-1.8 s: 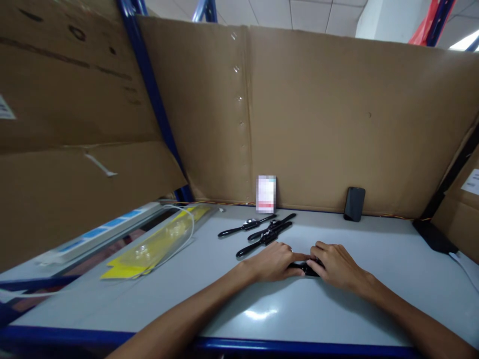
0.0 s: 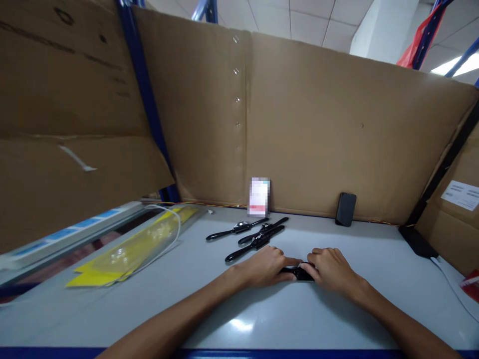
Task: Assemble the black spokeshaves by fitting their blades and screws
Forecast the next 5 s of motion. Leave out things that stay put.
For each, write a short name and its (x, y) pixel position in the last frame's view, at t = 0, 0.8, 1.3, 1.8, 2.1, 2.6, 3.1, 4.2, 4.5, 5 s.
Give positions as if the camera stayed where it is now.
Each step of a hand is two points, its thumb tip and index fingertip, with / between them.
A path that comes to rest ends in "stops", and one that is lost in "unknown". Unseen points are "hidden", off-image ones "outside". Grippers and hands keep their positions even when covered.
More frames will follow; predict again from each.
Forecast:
right hand: (304, 264)/(311, 270) (306, 267)/(306, 270) (306, 266)/(305, 271) (310, 267)/(306, 272) (308, 267)/(304, 264) (303, 264)/(304, 269) (310, 267)/(303, 270) (306, 264)/(303, 266) (304, 266)/(301, 268) (306, 266)/(303, 270)

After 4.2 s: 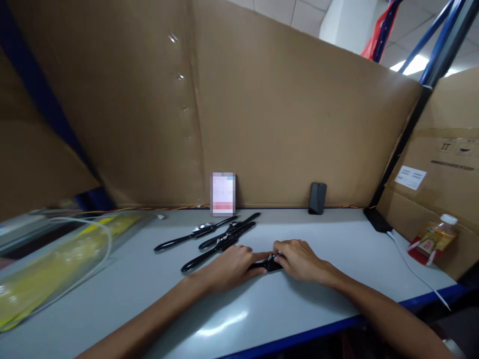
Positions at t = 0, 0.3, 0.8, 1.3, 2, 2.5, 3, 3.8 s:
small black cap with screw: (272, 259) (272, 261) (274, 260) (277, 257) (297, 237) (306, 228) stops
left hand: (266, 269)/(271, 259) (267, 268)/(270, 259) (266, 270)/(272, 258) (267, 270)/(272, 255) (268, 271)/(263, 257) (241, 222)/(235, 223) (175, 218)/(172, 212) (175, 205)/(174, 199)
right hand: (278, 258)/(276, 260) (277, 260)/(274, 263) (279, 260)/(276, 264) (278, 256)/(276, 255) (287, 236)/(288, 239) (306, 225)/(307, 229) (304, 228)/(305, 229) (303, 231)/(303, 231)

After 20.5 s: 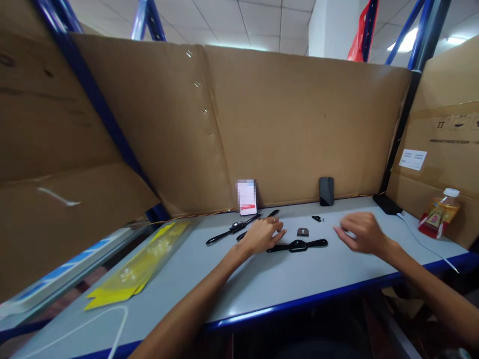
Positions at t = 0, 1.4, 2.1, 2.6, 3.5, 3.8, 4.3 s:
grey slotted metal blade: (302, 231) (303, 234) (310, 222) (303, 225) (302, 230) (299, 242) (298, 245)
left hand: (283, 229)/(277, 234) (286, 252)/(289, 249) (282, 252)/(288, 250) (277, 254)/(288, 249) (281, 251)/(288, 252) stops
right hand: (330, 223)/(338, 228) (305, 241)/(304, 230) (311, 221)/(309, 218) (312, 216)/(308, 213) (299, 228)/(303, 227) (298, 239)/(300, 240) (298, 242)/(299, 242)

